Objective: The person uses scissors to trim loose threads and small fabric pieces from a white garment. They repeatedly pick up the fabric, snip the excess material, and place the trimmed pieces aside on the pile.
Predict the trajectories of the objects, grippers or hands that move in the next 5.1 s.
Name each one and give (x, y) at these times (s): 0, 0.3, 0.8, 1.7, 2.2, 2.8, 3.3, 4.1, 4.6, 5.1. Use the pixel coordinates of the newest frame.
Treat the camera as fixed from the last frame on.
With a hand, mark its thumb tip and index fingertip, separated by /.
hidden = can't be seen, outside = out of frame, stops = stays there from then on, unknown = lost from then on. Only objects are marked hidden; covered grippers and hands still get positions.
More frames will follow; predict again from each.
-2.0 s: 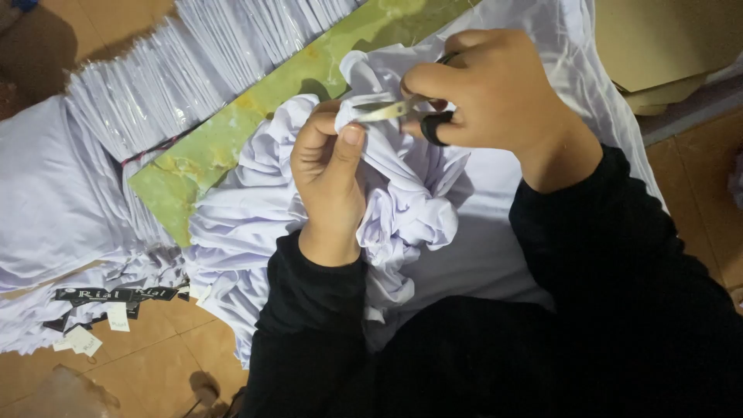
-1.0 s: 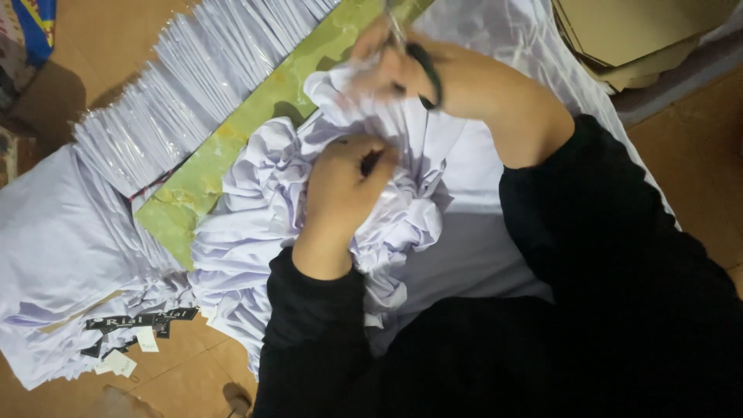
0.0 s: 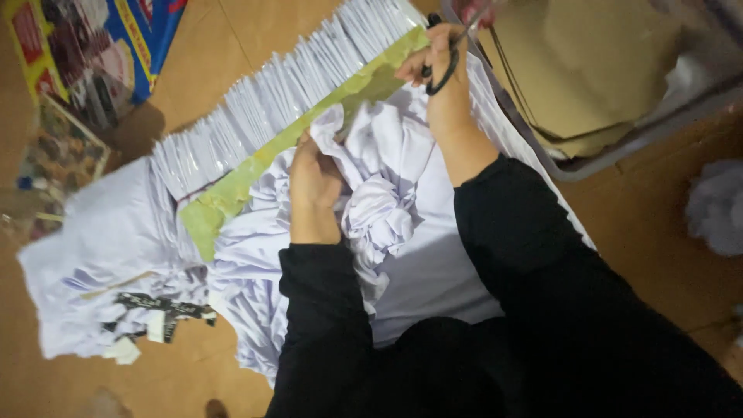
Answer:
black-handled scissors: (450, 49) (436, 54) (418, 150) (384, 155) (385, 157) (386, 156) (401, 160) (426, 141) (396, 162) (407, 160)
white garment: (371, 174) (366, 177) (364, 180) (349, 186) (346, 186) (346, 188) (355, 186) (384, 191) (357, 186) (360, 187)
left hand: (324, 138)/(321, 138) (332, 145)/(334, 128) (344, 139)/(356, 144) (324, 140)/(334, 145) (326, 142)/(334, 146) (335, 142)/(342, 148) (342, 147)/(344, 159) (373, 158)/(367, 144) (352, 149)/(355, 145) (353, 145)/(359, 142)
right hand: (443, 36)/(428, 38) (429, 42)/(409, 56) (382, 135)/(405, 125) (375, 162)/(381, 150) (374, 163)/(382, 150) (371, 164)/(384, 148) (374, 151)/(385, 143) (398, 143)/(415, 116) (368, 161)/(378, 140) (375, 150)/(387, 145)

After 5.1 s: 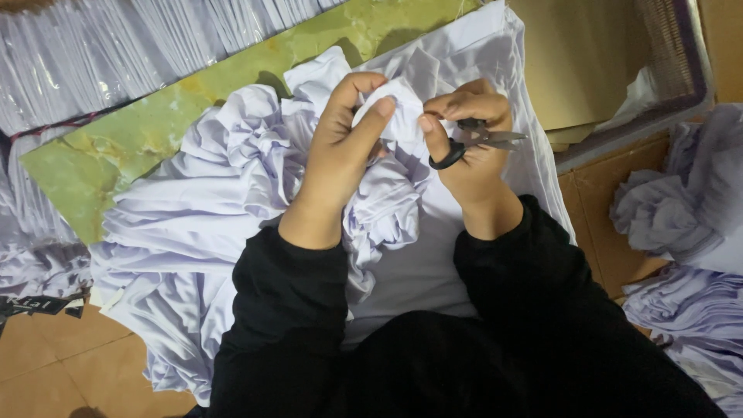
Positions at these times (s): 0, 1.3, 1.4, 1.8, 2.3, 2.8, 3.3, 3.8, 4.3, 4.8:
black-handled scissors: (474, 137) (496, 103) (453, 130) (407, 123) (410, 123) (405, 125) (409, 122) (510, 126) (478, 119) (462, 107)
left hand: (390, 100)/(392, 97) (387, 106)/(385, 112) (364, 93)/(360, 112) (357, 93)/(350, 119) (373, 102)/(371, 117) (370, 101)/(374, 109) (377, 105)/(382, 117) (383, 114)/(386, 126) (391, 118)/(397, 123) (389, 113)/(387, 72)
right hand: (423, 114)/(451, 112) (452, 85)/(474, 88) (425, 107)/(444, 105) (395, 124)/(413, 120) (400, 122)/(414, 115) (390, 130)/(405, 117) (395, 125)/(410, 116) (488, 139)/(461, 116) (429, 131)/(436, 99) (434, 88)/(450, 84)

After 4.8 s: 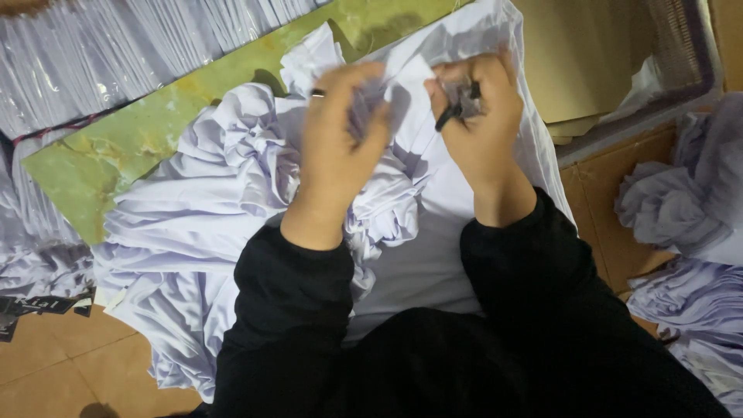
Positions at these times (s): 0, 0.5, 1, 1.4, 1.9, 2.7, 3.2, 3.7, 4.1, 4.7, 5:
black-handled scissors: (457, 102) (489, 93) (474, 111) (484, 112) (493, 109) (405, 137) (401, 139) (401, 135) (401, 129) stops
white garment: (397, 157) (387, 159) (387, 160) (392, 163) (395, 169) (378, 169) stops
left hand: (383, 109)/(380, 68) (378, 107)/(397, 100) (390, 110)/(396, 101) (398, 113)/(401, 59) (414, 136)/(394, 133) (336, 97)/(334, 126) (344, 104)/(341, 145) (341, 101)/(334, 149) (347, 100)/(342, 146) (351, 102)/(346, 146) (351, 101)/(348, 145)
right hand: (429, 83)/(445, 79) (440, 93)/(465, 75) (422, 97)/(451, 92) (442, 91)/(471, 94) (449, 87)/(484, 95) (386, 147)/(402, 128) (378, 160)/(395, 143) (379, 157)/(394, 140) (385, 141)/(403, 128) (389, 137)/(406, 123) (392, 130)/(406, 120)

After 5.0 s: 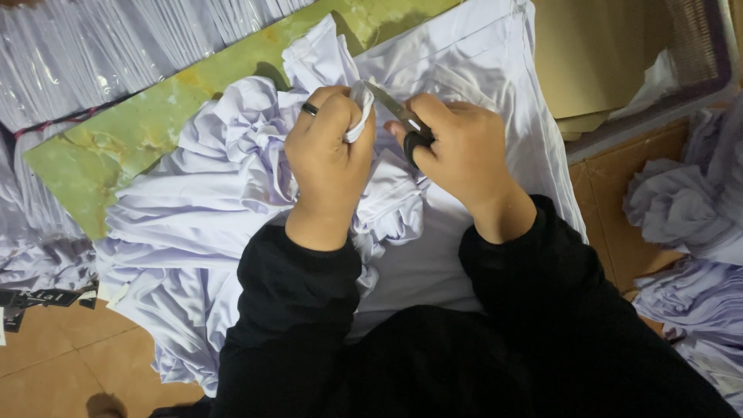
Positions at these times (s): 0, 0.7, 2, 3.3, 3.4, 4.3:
black-handled scissors: (406, 120) (456, 128) (405, 122) stops
left hand: (355, 95)/(351, 141) (388, 111)/(399, 93) (347, 85)/(347, 116) (343, 87)/(345, 112) (348, 87)/(351, 110) (354, 92)/(349, 120)
right hand: (397, 125)/(412, 115) (409, 117)/(440, 109) (383, 133)/(412, 123) (376, 144)/(408, 126) stops

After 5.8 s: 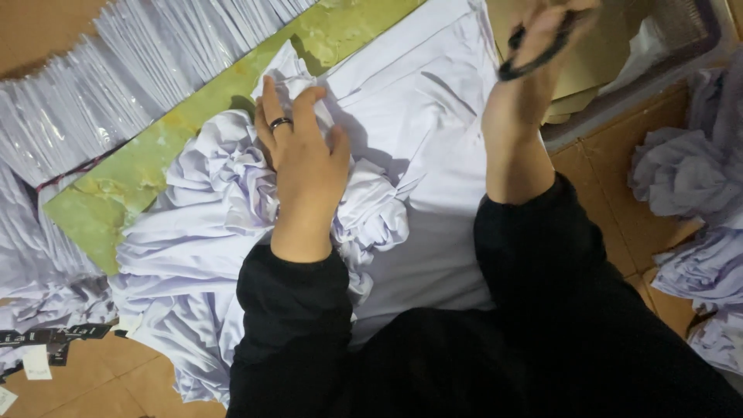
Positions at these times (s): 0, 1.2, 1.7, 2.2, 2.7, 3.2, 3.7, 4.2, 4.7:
black-handled scissors: (543, 41) (501, 76) (490, 64) (502, 55) (452, 99) (457, 90) (431, 131) (444, 96) (384, 131)
white garment: (366, 186) (377, 164) (391, 174) (384, 176) (383, 173) (381, 172) (379, 174) (376, 166) (352, 174)
left hand: (328, 133)/(325, 97) (351, 120)/(340, 136) (380, 129)/(384, 110) (374, 133)/(381, 124) (380, 127)/(388, 119) (372, 119)/(367, 148) (372, 121)/(373, 145) (363, 118)/(362, 145) (316, 115)/(335, 120)
right hand: (543, 25)/outside (520, 95)/(445, 89) (484, 65)/(462, 40) (510, 27)/(480, 22) (397, 108)/(419, 82) (407, 79)/(436, 74) (380, 118)/(403, 107) (410, 79)/(429, 86) (375, 140)/(393, 129)

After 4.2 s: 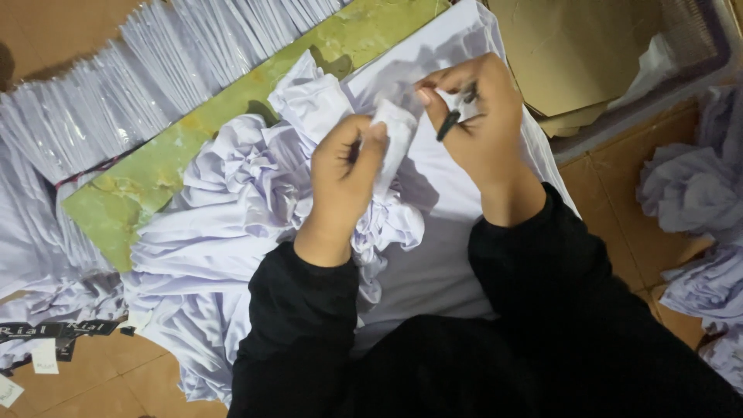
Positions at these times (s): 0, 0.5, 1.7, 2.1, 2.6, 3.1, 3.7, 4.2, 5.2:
black-handled scissors: (459, 108) (398, 140) (396, 131) (398, 133) (396, 128) (408, 123) (438, 123) (453, 113) (448, 114)
white garment: (390, 174) (366, 181) (373, 181) (374, 181) (371, 180) (370, 178) (381, 180) (367, 177) (387, 190)
left hand: (379, 127)/(377, 153) (334, 123)/(352, 128) (346, 122)/(363, 133) (345, 121)/(363, 140) (342, 118)/(361, 132) (340, 118)/(358, 127) (363, 125)/(377, 144) (338, 122)/(343, 139) (391, 142)/(383, 129)
right hand: (425, 91)/(444, 98) (389, 149)/(407, 138) (391, 143)/(404, 126) (394, 137)/(404, 127) (389, 133)/(406, 129) (387, 137)/(404, 115) (391, 124)/(414, 106) (411, 111)/(427, 91) (386, 152)/(409, 115)

